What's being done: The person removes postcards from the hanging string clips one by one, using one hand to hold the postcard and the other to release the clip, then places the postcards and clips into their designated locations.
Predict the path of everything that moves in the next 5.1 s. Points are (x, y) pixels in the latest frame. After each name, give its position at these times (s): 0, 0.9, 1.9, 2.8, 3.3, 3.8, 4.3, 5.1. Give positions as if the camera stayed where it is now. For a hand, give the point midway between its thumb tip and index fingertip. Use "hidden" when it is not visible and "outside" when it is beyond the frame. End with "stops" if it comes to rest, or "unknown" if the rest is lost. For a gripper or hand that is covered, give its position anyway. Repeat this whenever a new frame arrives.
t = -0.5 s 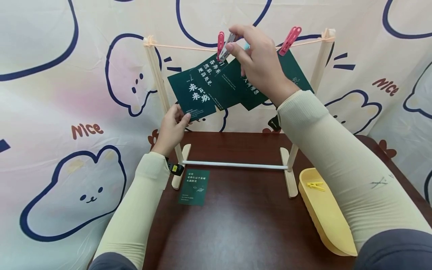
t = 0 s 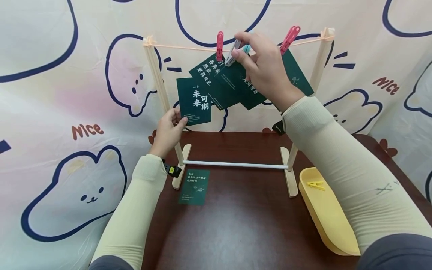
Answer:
green postcard with large 未来可期 text: (194, 100) (193, 111) (189, 120) (187, 130) (186, 135) (187, 142) (185, 146) (184, 156)
gray clothespin: (233, 53) (255, 65) (274, 73) (289, 85) (296, 90) (308, 94) (317, 101) (328, 116)
left hand: (181, 116) (178, 121) (172, 129) (171, 139) (170, 143) (168, 147) (169, 151) (167, 161)
right hand: (229, 42) (253, 56) (273, 62) (290, 76) (296, 82) (308, 88) (317, 95) (329, 109)

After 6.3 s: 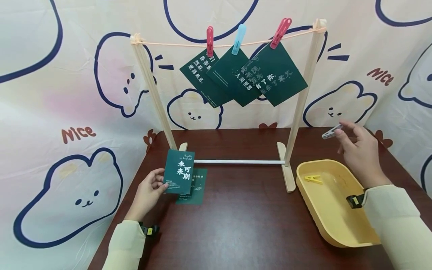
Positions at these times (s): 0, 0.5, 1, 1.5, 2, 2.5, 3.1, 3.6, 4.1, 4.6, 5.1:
green postcard with large 未来可期 text: (179, 172) (186, 178) (188, 181) (191, 184) stops
gray clothespin: (331, 132) (330, 143) (326, 152) (318, 162) (316, 171) (319, 180) (326, 181) stops
left hand: (162, 178) (169, 182) (173, 184) (174, 186) (175, 187) (176, 188) (175, 187) (175, 177) (175, 162) (178, 145) (182, 132)
right hand: (334, 127) (330, 137) (323, 150) (317, 161) (315, 169) (313, 174) (315, 170) (313, 159) (309, 146) (306, 137) (298, 127)

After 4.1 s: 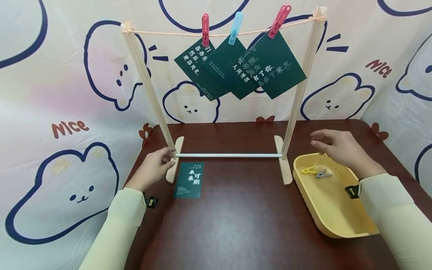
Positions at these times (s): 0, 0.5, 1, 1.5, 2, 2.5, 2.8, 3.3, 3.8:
left hand: (171, 157) (174, 140) (178, 127) (183, 118) (188, 111) (190, 105) (192, 103) (195, 99) (198, 98)
right hand: (307, 140) (303, 131) (296, 120) (286, 107) (269, 98) (254, 86) (244, 79) (231, 66) (220, 49)

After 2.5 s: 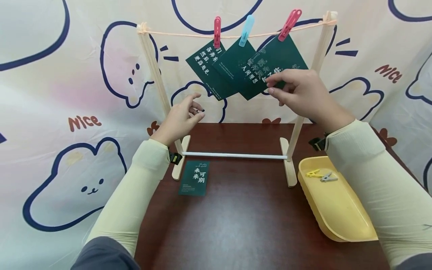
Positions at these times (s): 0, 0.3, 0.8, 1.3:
left hand: (199, 104) (201, 102) (204, 99) (207, 97)
right hand: (262, 87) (253, 80) (241, 67) (231, 50)

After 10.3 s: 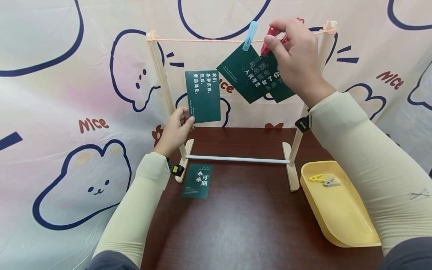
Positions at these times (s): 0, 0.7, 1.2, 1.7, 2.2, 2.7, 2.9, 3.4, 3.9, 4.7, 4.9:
green postcard with 我们各奔东西 text: (203, 96) (198, 106) (194, 113) (193, 121) (190, 133) (190, 143) (190, 147) (191, 154) (194, 164) (192, 171) (193, 173)
red clothespin: (269, 41) (280, 53) (287, 60) (297, 65) (306, 75) (309, 88) (312, 97) (322, 110) (331, 118) (338, 143) (336, 153)
left hand: (189, 116) (183, 122) (179, 129) (178, 135) (175, 148) (175, 157) (175, 161) (175, 167) (178, 175) (176, 182) (177, 183)
right hand: (264, 29) (276, 42) (283, 49) (294, 54) (303, 65) (309, 78) (312, 86) (323, 100) (328, 113) (335, 144) (332, 153)

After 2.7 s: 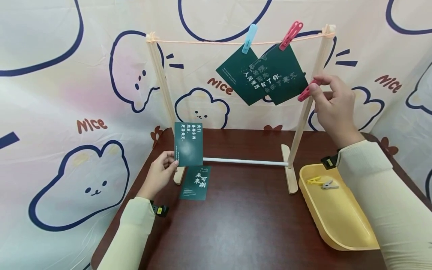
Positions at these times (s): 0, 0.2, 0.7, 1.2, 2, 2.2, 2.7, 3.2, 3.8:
green postcard with 我们各奔东西 text: (189, 144) (189, 148) (189, 155) (193, 165) (191, 173) (192, 174) (194, 179) stops
red clothespin: (308, 91) (311, 99) (321, 112) (330, 120) (337, 146) (334, 155) (335, 164) (331, 173) (325, 176)
left hand: (174, 158) (174, 162) (174, 169) (177, 177) (174, 183) (175, 185) (177, 186) stops
right hand: (308, 80) (311, 89) (321, 103) (327, 116) (333, 147) (331, 156) (325, 167) (325, 174) (325, 174)

